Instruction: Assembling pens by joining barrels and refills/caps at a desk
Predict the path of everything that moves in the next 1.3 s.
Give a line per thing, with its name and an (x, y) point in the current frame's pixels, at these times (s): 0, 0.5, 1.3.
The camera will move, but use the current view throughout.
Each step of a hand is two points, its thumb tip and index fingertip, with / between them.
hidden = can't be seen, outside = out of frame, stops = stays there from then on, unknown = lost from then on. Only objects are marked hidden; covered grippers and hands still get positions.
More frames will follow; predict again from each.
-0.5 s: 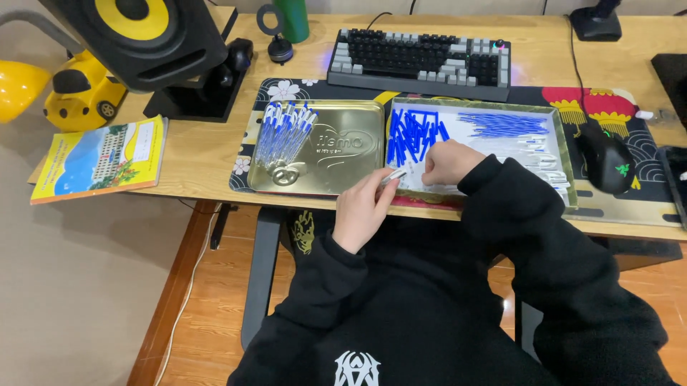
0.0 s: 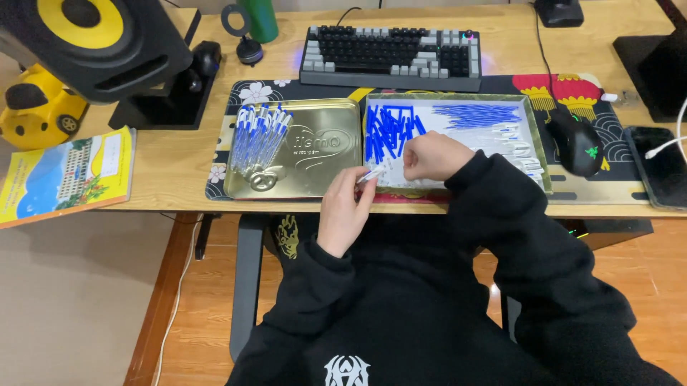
left hand: (375, 181)/(370, 171) (383, 187)/(376, 182) (382, 187)/(376, 187)
right hand: (402, 175)/(407, 170) (393, 170)/(393, 165) (438, 165)/(432, 160)

